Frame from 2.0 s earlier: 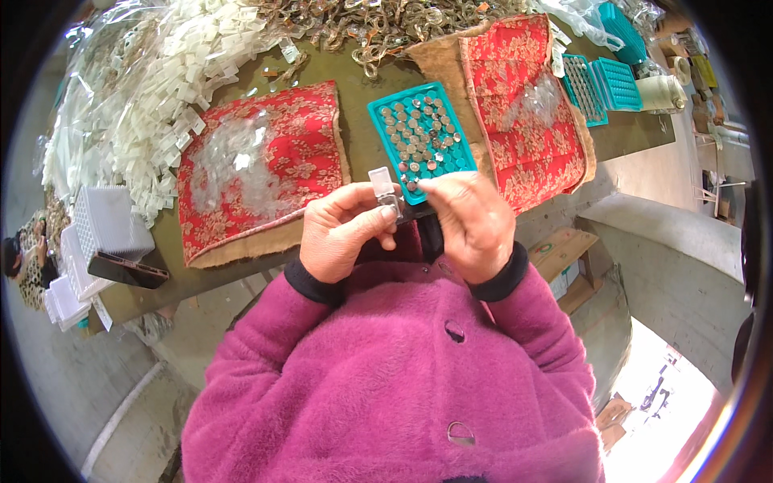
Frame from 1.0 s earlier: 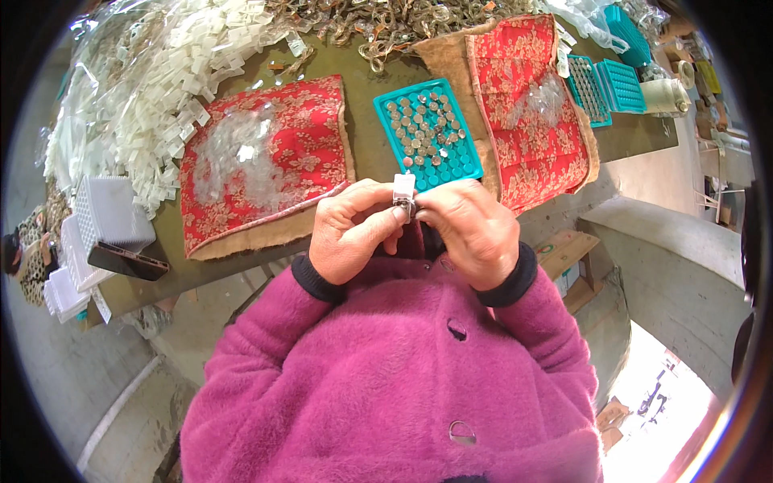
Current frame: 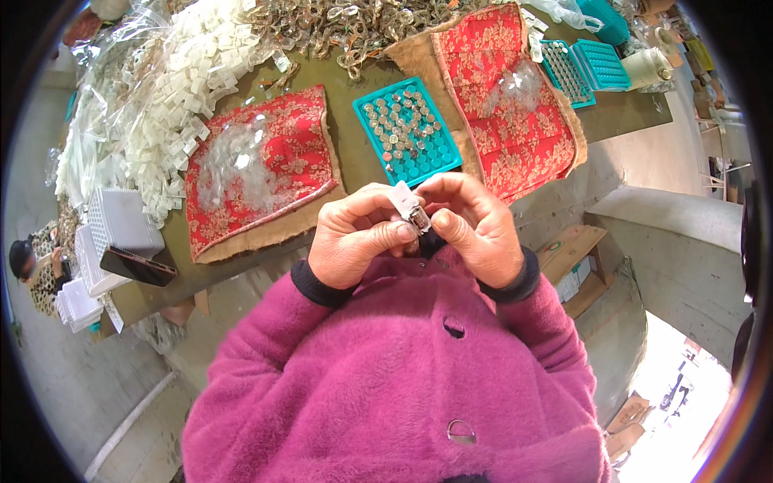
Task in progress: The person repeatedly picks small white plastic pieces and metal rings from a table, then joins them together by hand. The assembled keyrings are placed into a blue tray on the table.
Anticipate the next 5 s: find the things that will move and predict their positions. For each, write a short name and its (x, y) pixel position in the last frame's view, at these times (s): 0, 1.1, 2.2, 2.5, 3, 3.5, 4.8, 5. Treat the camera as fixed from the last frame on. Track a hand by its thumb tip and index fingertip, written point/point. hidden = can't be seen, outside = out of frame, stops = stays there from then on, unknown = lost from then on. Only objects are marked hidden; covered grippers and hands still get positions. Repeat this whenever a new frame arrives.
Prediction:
white plastic battery case with LED wire: (408, 205) (404, 239) (289, 211) (313, 211) (342, 235) (379, 252) hidden hidden
left hand: (410, 232)/(415, 205) (400, 246)/(398, 219) (281, 220)/(273, 201) (300, 213)/(302, 188) (330, 238)/(334, 213) (366, 254)/(372, 236) (245, 99)/(244, 86) (264, 86)/(266, 74)
right hand: (429, 217)/(420, 193) (406, 236)/(410, 242) (314, 169)/(309, 162) (337, 201)/(336, 190) (362, 228)/(361, 221) (397, 254)/(397, 245) (367, 250)/(367, 243) (369, 243)/(369, 236)

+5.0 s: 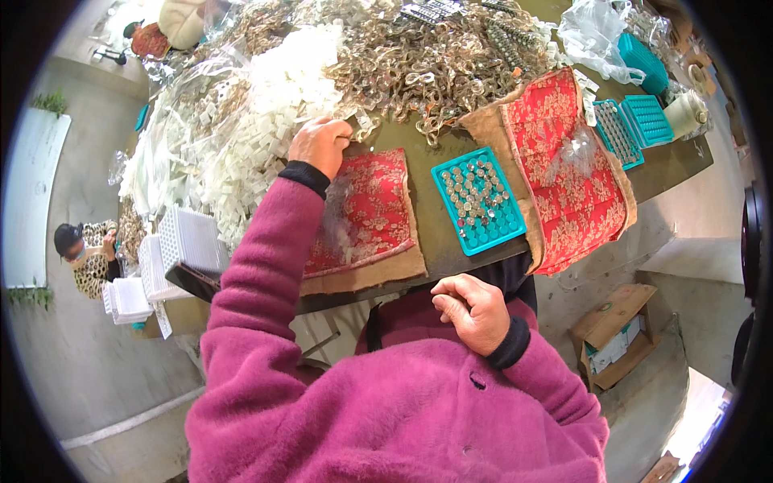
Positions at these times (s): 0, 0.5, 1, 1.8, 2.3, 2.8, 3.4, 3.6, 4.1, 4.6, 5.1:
small coiled wire bundle: (367, 128) (399, 189) (443, 280) (475, 292) (467, 289) (486, 280) (483, 305) (478, 308) (489, 292) (478, 285) (501, 278)
white hinged plastic battery case: hidden hidden hidden hidden hidden (415, 230) (456, 295) (456, 298) (456, 285) (460, 289) (456, 278)
left hand: (345, 141)/(347, 130) (343, 150)/(340, 143) (428, 285)/(434, 269) (458, 296)/(465, 283) (353, 125)/(343, 118) (408, 237)/(413, 226) (470, 307)/(469, 278) (466, 308)/(464, 281) (462, 298)/(463, 270) (466, 291)/(468, 269) (455, 284)/(464, 268)
right hand: (437, 300)/(437, 293) (454, 294)/(454, 283) (443, 292)/(447, 265) (477, 293)/(480, 284) (468, 294)/(472, 284) (485, 286)/(494, 277) (485, 302)/(494, 294) (481, 305)/(490, 298) (483, 294)/(489, 283) (482, 284)/(489, 272) (485, 283)/(489, 267)

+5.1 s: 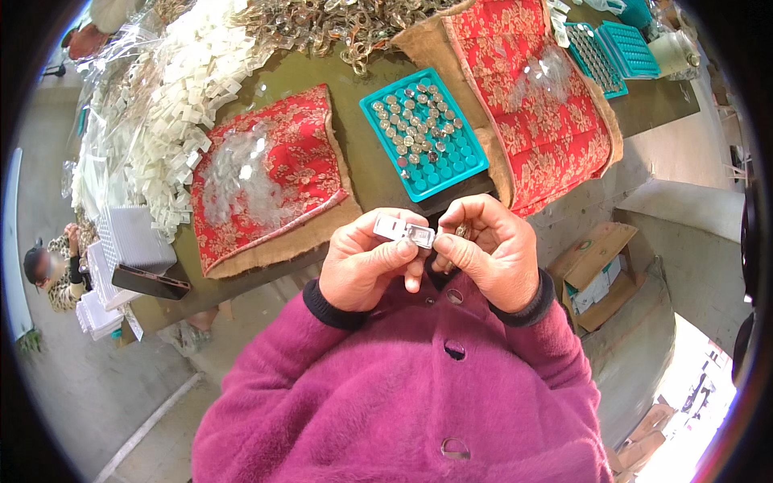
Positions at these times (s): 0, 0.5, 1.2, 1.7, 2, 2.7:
small coiled wire bundle: (459, 231) (405, 219) (418, 239) (417, 211) (420, 211) (428, 212)
white hinged plastic battery case: (405, 232) (364, 217) (397, 206) (392, 190) (416, 214) (395, 191)
left hand: (403, 240)/(413, 218) (374, 229)/(377, 204) (398, 229)/(410, 206) (404, 222)/(404, 188) (413, 239)/(416, 208) (401, 221)/(408, 187)
right hand: (442, 235)/(445, 214) (416, 178)/(419, 168) (443, 209)/(438, 191) (434, 189)/(437, 186) (422, 224)/(430, 242) (442, 174)/(444, 174)

